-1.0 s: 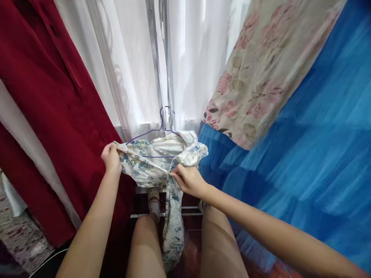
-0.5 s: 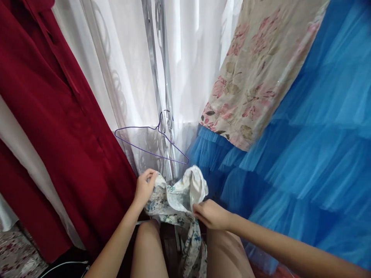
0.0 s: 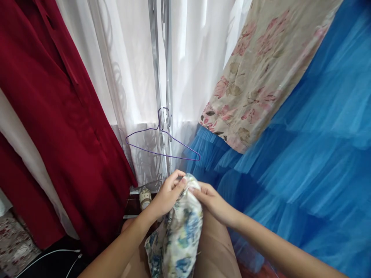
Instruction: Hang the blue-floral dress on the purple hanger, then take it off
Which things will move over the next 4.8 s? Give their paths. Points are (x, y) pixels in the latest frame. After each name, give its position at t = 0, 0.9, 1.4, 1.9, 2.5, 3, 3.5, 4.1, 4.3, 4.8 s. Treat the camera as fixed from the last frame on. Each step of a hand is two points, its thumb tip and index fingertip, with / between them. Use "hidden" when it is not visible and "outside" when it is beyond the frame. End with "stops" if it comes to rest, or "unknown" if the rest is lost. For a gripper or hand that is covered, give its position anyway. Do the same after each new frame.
blue-floral dress: (180, 230) (167, 186) (166, 176) (168, 190) (167, 189) (101, 227) (163, 192) (159, 184) (162, 195) (172, 199)
purple wire hanger: (162, 142) (162, 142) (158, 134) (160, 134) (143, 128) (124, 168) (183, 130) (165, 131) (165, 140) (166, 139)
left hand: (187, 181)/(188, 184) (136, 177)/(137, 180) (129, 132)/(132, 130) (140, 135)/(135, 142) (139, 135)/(128, 143) (155, 130)/(161, 150) (135, 157)/(151, 161) (154, 204)/(148, 194) unknown
right hand: (189, 190)/(184, 196) (181, 141)/(181, 144) (180, 141)/(179, 145) (203, 149)/(192, 154) (196, 129)/(191, 140) (174, 187)/(175, 146) (202, 157)/(205, 133) (198, 152)/(194, 129) (200, 158)/(195, 133) (185, 228)/(182, 226)

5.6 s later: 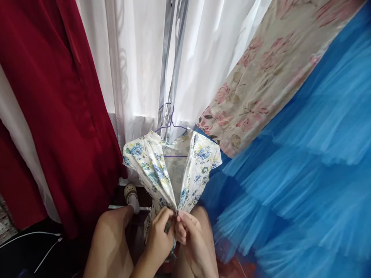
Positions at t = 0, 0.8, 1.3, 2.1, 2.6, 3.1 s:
blue-floral dress: (171, 181) (155, 188) (165, 175) (182, 187) (172, 221) (160, 207)
left hand: (174, 218)/(177, 222) (162, 187)/(166, 179) (153, 125)/(154, 130) (167, 169)/(167, 173) (166, 188)/(173, 183) unknown
right hand: (180, 209)/(178, 222) (170, 139)/(169, 146) (172, 155)/(176, 162) (193, 204)/(198, 206) (168, 206)/(165, 198) (186, 175)/(187, 174)

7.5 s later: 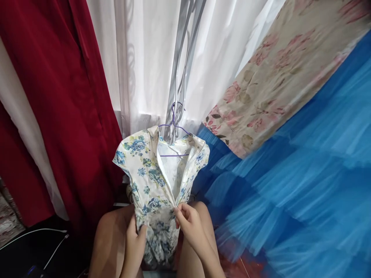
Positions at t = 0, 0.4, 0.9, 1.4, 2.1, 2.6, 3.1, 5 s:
blue-floral dress: (159, 189) (170, 178) (170, 174) (166, 190) (169, 162) (176, 199) (182, 230) (168, 181)
purple wire hanger: (173, 136) (173, 136) (173, 136) (173, 136) (173, 136) (173, 136) (173, 136) (171, 128)
left hand: (146, 223)/(141, 213) (172, 219)/(173, 222) (166, 224)/(173, 226) (172, 152)/(176, 145) (121, 136)/(124, 139) (168, 171)/(167, 178) (184, 212)/(185, 200) (141, 133)/(139, 137)
right hand: (174, 206)/(177, 219) (172, 213)/(171, 228) (178, 139)/(177, 147) (181, 145)/(181, 151) (177, 166)/(180, 173) (179, 209)/(180, 205) (198, 198)/(203, 211) (212, 150)/(199, 148)

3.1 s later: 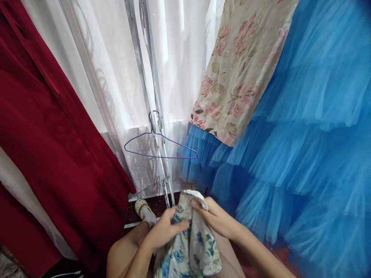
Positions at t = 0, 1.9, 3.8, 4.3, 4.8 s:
blue-floral dress: (188, 241) (166, 191) hidden (167, 196) (167, 194)
left hand: (188, 220)/(187, 206) (127, 151)/(127, 154) unknown
right hand: (196, 202)/(205, 214) (200, 147)/(189, 149) unknown

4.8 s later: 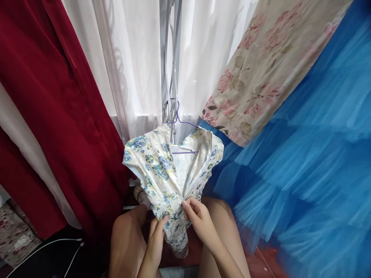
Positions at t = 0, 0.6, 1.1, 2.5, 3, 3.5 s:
blue-floral dress: (172, 181) (179, 173) (173, 170) (189, 179) (212, 218) (209, 226)
left hand: (164, 216)/(165, 211) (181, 217)/(183, 217) (177, 215)/(180, 217) (152, 172)/(150, 175) (212, 196)/(214, 202) (192, 236)/(188, 198)
right hand: (183, 201)/(187, 215) (183, 214)/(187, 225) (182, 141)/(189, 152) (200, 176)/(204, 184) (197, 228)/(188, 205) (201, 209)/(197, 205)

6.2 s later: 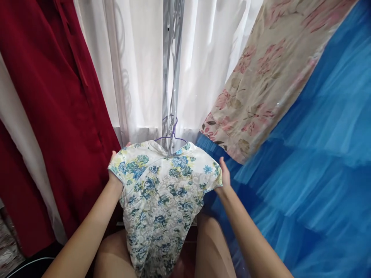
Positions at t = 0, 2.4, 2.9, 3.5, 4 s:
blue-floral dress: hidden (164, 194) (159, 193) (167, 188) (164, 179)

